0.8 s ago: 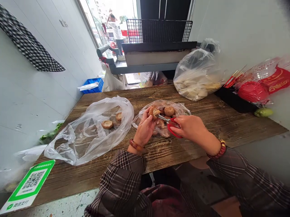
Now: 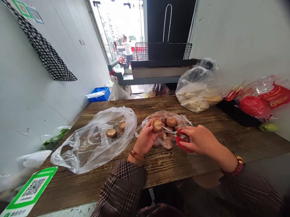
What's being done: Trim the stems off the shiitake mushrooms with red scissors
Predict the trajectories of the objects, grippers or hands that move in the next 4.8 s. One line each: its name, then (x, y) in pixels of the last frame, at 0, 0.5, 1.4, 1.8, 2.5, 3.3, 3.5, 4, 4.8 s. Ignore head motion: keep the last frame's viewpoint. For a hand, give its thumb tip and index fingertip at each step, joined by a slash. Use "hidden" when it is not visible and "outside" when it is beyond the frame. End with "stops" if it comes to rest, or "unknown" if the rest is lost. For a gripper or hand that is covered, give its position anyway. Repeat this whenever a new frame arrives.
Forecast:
red-handled scissors: (177, 134) (176, 136) (176, 136) (172, 135) (180, 134) (184, 138) (186, 138) (181, 139) (177, 138)
brown shiitake mushroom: (157, 125) (158, 124) (159, 123) (159, 123) (163, 128) (166, 131) (164, 130) (162, 127) (160, 126)
left hand: (155, 127)/(157, 119) (159, 130)/(156, 118) (159, 128)/(159, 117) (159, 128)/(158, 117) (162, 131)/(162, 120) (165, 133)/(167, 124) (163, 132)/(165, 123) (166, 135)/(162, 120) (163, 131)/(160, 119)
right hand: (179, 141)/(180, 135) (177, 141)/(182, 145) (176, 141)/(181, 143) (172, 140)/(181, 145) (182, 138)/(186, 136) (186, 145)/(192, 144) (189, 144)/(192, 138) (181, 147)/(189, 148) (179, 143)/(186, 146)

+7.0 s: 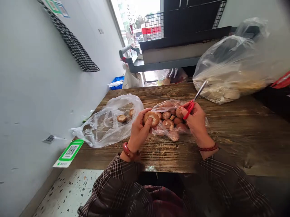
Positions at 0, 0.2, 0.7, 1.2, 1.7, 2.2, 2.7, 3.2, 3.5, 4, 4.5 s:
red-handled scissors: (192, 104) (193, 103) (194, 103) (189, 103) (188, 103) (179, 108) (181, 107) (174, 118) stops
brown shiitake mushroom: (151, 119) (120, 114) (123, 113) (126, 112) stops
brown shiitake mushroom: (168, 124) (168, 124) (168, 124) (168, 123) (168, 123) (167, 117) (165, 112) (153, 109) (156, 110) (158, 112) (158, 112)
left hand: (148, 118)/(148, 110) (118, 111)/(119, 105) (143, 122)/(145, 117) (168, 124)/(171, 122) (168, 124)/(168, 125) (165, 119)/(166, 116) (165, 119)/(164, 105) (150, 109)/(153, 103) (154, 110)/(156, 104) (157, 112)/(159, 105) (156, 112)/(158, 106)
right hand: (180, 109)/(184, 107) (180, 109)/(184, 108) (181, 108)/(185, 108) (179, 108)/(181, 107) (176, 109)/(180, 108) (168, 116)/(172, 113) (168, 113)/(172, 112) (175, 122)/(177, 120) (175, 125)/(178, 122) (175, 125)/(180, 126) (174, 124)/(178, 124)

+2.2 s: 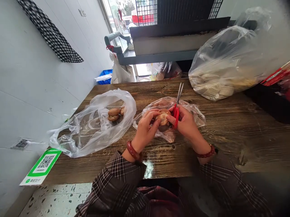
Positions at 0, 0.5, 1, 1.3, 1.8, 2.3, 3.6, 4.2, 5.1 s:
red-handled scissors: (177, 107) (179, 106) (171, 118) (171, 120) (171, 121) (170, 120) (169, 123) stops
brown shiitake mushroom: (163, 118) (160, 113) (148, 109) (150, 110) (153, 112) (152, 112) (150, 118) (148, 110) (154, 111)
left hand: (161, 120)/(162, 116) (162, 121)/(160, 105) (144, 109)/(146, 101) (148, 110)/(150, 103) (152, 113)/(154, 104) (151, 112)/(152, 105) (147, 108)/(154, 112) (150, 116)/(145, 103) (155, 117)/(151, 102)
right hand: (164, 117)/(169, 113) (165, 114)/(168, 112) (171, 123)/(174, 120) (172, 125)/(175, 122) (171, 126)/(176, 126) (171, 124)/(174, 124) (170, 127)/(173, 127) (170, 127)/(174, 130) (169, 127)/(175, 129)

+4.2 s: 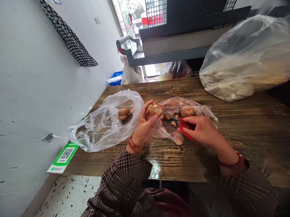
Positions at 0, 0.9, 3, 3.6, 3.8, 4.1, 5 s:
red-handled scissors: (179, 122) (179, 122) (191, 114) (195, 110) (189, 113) (182, 114) (176, 119)
brown shiitake mushroom: (156, 110) (163, 110) (172, 124) (163, 119) (164, 119) (160, 116) (157, 110)
left hand: (158, 115)/(153, 102) (163, 117)/(159, 102) (176, 129)/(176, 118) (166, 122)/(167, 110) (167, 123)/(166, 112) (163, 118)/(161, 109) (160, 115)/(157, 103)
right hand: (179, 128)/(182, 131) (177, 128)/(183, 130) (180, 118)/(183, 117) (182, 115)/(185, 114) (180, 118)/(182, 115) (179, 120)/(181, 114) (178, 124)/(179, 119)

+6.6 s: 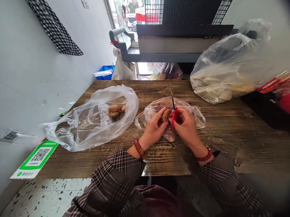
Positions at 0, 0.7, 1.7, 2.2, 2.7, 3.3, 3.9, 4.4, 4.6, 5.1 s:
red-handled scissors: (174, 112) (176, 110) (182, 106) (177, 109) (174, 110) (178, 108) (176, 111) (175, 112) (178, 115) (171, 115)
brown shiitake mushroom: (166, 115) (160, 112) (92, 117) (96, 116) stops
brown shiitake mushroom: (170, 137) (170, 137) (170, 137) (170, 137) (170, 137) (169, 134) (157, 108) (150, 103) (153, 104) (155, 112)
small clear plastic bag of mushrooms: (170, 117) (170, 117) (170, 117) (170, 117) (173, 123) (171, 120) (173, 122) stops
left hand: (169, 123)/(168, 108) (159, 115)/(158, 104) (91, 115)/(90, 109) (169, 138)/(169, 126) (175, 158)/(173, 155) (173, 141)/(173, 138) (159, 107)/(158, 100) (149, 104)/(150, 98) (150, 105)/(152, 98) (153, 113)/(153, 107)
right hand: (169, 118)/(172, 112) (173, 116)/(175, 111) (177, 113)/(177, 108) (174, 114)/(172, 113) (171, 115)/(170, 115) (175, 113)/(173, 113) (174, 116)/(172, 111) (176, 119)/(177, 108) (176, 120)/(174, 107) (173, 121)/(168, 110)

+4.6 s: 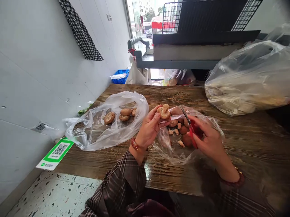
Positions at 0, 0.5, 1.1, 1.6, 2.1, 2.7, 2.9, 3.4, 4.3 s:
red-handled scissors: (190, 127) (183, 126) (185, 130) (183, 128) (184, 129) (197, 132) (194, 133) (192, 134) (190, 136)
brown shiitake mushroom: (164, 112) (166, 120) (165, 122) (164, 120) (166, 123) (172, 118) (172, 117) (174, 120) (174, 122)
left hand: (162, 113)/(163, 107) (164, 122)/(164, 115) (163, 123)/(162, 118) (162, 123)/(161, 117) (164, 122)/(163, 117) (171, 121)/(170, 111) (172, 123)/(171, 111) (175, 126)/(172, 114) (174, 126)/(172, 115)
right hand: (188, 132)/(186, 118) (184, 132)/(180, 121) (185, 135)/(182, 123) (185, 135)/(181, 123) (184, 134)/(180, 123) (197, 137)/(190, 125) (196, 139)/(189, 127) (194, 140)/(188, 128) (191, 140)/(186, 130)

